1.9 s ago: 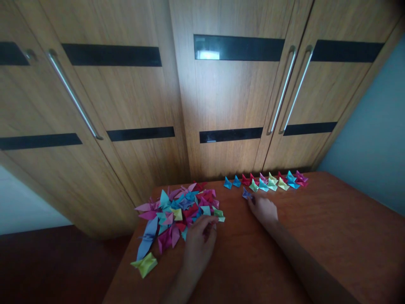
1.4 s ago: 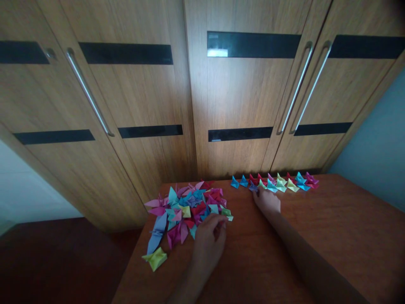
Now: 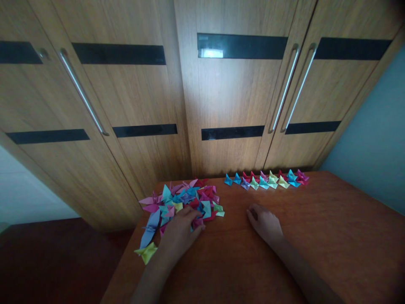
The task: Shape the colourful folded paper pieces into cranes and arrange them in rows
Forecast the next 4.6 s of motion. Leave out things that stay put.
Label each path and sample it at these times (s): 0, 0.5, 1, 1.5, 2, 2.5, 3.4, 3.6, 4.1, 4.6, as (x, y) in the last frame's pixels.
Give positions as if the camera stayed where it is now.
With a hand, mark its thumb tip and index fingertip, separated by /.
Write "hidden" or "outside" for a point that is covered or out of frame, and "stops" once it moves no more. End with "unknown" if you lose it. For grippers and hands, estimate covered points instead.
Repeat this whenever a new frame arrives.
pink paper crane: (198, 222) (198, 222) (199, 224) (215, 221) (230, 230) (243, 198) (235, 186) stops
left hand: (201, 226)/(204, 219) (190, 222)/(199, 218) (191, 220)/(195, 223) (205, 221)/(211, 223) (221, 229)/(227, 222) (221, 233)/(230, 229) (212, 230)/(220, 222) (201, 222)/(206, 215) (205, 217)/(207, 209) (202, 217)/(207, 208)
right hand: (250, 211)/(250, 214) (251, 211)/(250, 214) (252, 212)/(251, 215) (246, 211)/(244, 214) (235, 230)/(235, 233) (247, 201)/(248, 205) (238, 194)/(240, 197) (236, 207)/(237, 209) (235, 213)/(234, 217) (237, 213)/(234, 216)

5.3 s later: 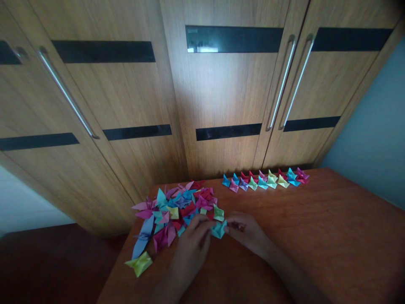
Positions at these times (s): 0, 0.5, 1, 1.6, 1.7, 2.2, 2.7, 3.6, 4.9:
light teal paper crane: (219, 229) (219, 228) (229, 213) (240, 247) (244, 248) (237, 197) (237, 195) (233, 194) (233, 194)
blue paper crane: (190, 217) (190, 217) (190, 217) (190, 217) (190, 217) (190, 217) (190, 217) (194, 216) (210, 221)
left hand: (207, 233)/(219, 226) (212, 230)/(216, 230) (212, 229)/(216, 227) (234, 253)/(238, 248) (236, 258)/(241, 253) (235, 199)/(238, 202) (235, 196)/(236, 199) (190, 218)/(192, 214) (202, 225)/(206, 220)
right hand: (224, 229)/(223, 231) (226, 229)/(224, 230) (237, 217)/(235, 220) (244, 244)/(242, 241) (246, 241)/(243, 238) (253, 211)/(250, 213) (252, 213)/(248, 215) (250, 217)/(247, 219) (240, 222)/(238, 224)

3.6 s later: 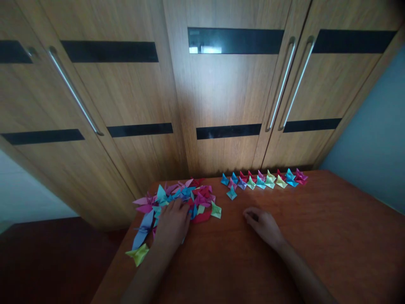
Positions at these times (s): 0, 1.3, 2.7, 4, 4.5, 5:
blue paper crane: (192, 212) (207, 217) (241, 191) stops
red paper crane: (186, 205) (186, 205) (186, 205) hidden (182, 216) (184, 219)
left hand: (188, 213)/(190, 210) (199, 220)/(203, 216) (242, 198)/(243, 200) (203, 212)/(207, 209) (180, 221)/(180, 220) (179, 222)/(183, 217)
right hand: (247, 215)/(243, 216) (236, 219)/(234, 221) (256, 206)/(252, 204) (249, 211)/(246, 209) (245, 216)/(241, 214) (244, 215)/(240, 214)

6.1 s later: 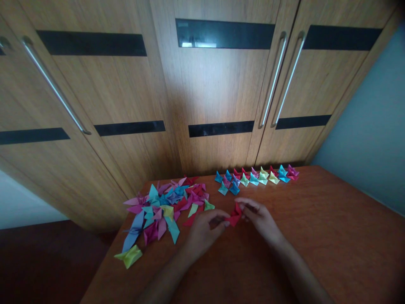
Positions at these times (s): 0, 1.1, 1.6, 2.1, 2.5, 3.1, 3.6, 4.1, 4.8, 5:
red paper crane: (235, 216) hidden (243, 188) stops
pale yellow paper crane: (168, 211) (168, 211) (168, 211) (168, 211) (174, 210) (223, 224) (248, 209) (261, 193) (256, 189) (255, 188)
left hand: (229, 222)/(232, 220) (247, 194)/(250, 195) (176, 216)/(181, 212) (163, 211)/(167, 207) (167, 212)/(169, 212) (214, 226)/(217, 227) (241, 212)/(245, 210) (261, 199)/(261, 201) (259, 191)/(260, 193) (260, 197)/(260, 198)
right hand: (242, 206)/(236, 201) (254, 206)/(248, 202) (237, 215)/(231, 214) (236, 216)/(230, 215) (235, 217)/(229, 217) (227, 220)/(225, 224) (252, 203)/(250, 209) (276, 197)/(272, 197) (270, 200)/(267, 198) (270, 200)/(267, 199)

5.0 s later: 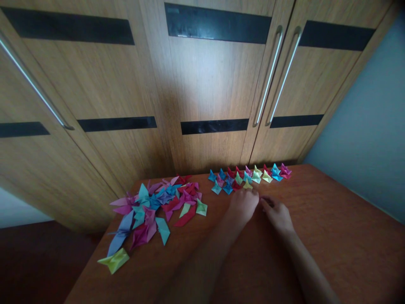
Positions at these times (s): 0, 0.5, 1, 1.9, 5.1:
magenta paper crane: (140, 236) (140, 236) (140, 236) (141, 236) (256, 187)
left hand: (252, 197)/(253, 198) (174, 221)/(181, 215) (134, 244)/(137, 237) (135, 240)/(143, 233) (112, 253)/(108, 237)
right hand: (262, 200)/(260, 198) (253, 202)/(253, 200) (249, 193)/(252, 192) (249, 195)/(249, 192) (232, 219)/(229, 220)

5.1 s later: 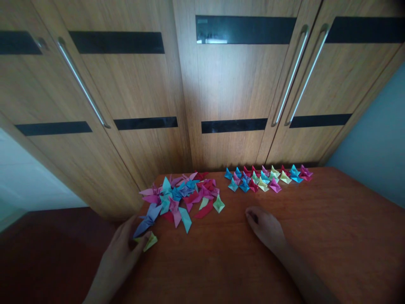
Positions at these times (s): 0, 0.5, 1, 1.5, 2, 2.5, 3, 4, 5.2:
yellow paper crane: (147, 241) (157, 234) (149, 244) (198, 230) (239, 220) (268, 203) (286, 176) (285, 183) (284, 178)
large lavender paper crane: (148, 220) (167, 217) stops
left hand: (145, 232)/(141, 218) (167, 227)/(163, 211) (138, 250)/(146, 237) (188, 237)/(193, 234) (231, 223)/(235, 220) (266, 209)/(268, 206) (301, 187)/(297, 181) (225, 217)/(231, 220) (197, 204)/(198, 203)
right hand: (250, 214)/(247, 216) (251, 215)/(246, 216) (251, 215)/(246, 216) (240, 218)/(237, 219) (246, 213)/(244, 219) (274, 201)/(270, 204) (280, 209)/(276, 212) (285, 190)/(292, 188) (277, 192)/(278, 187)

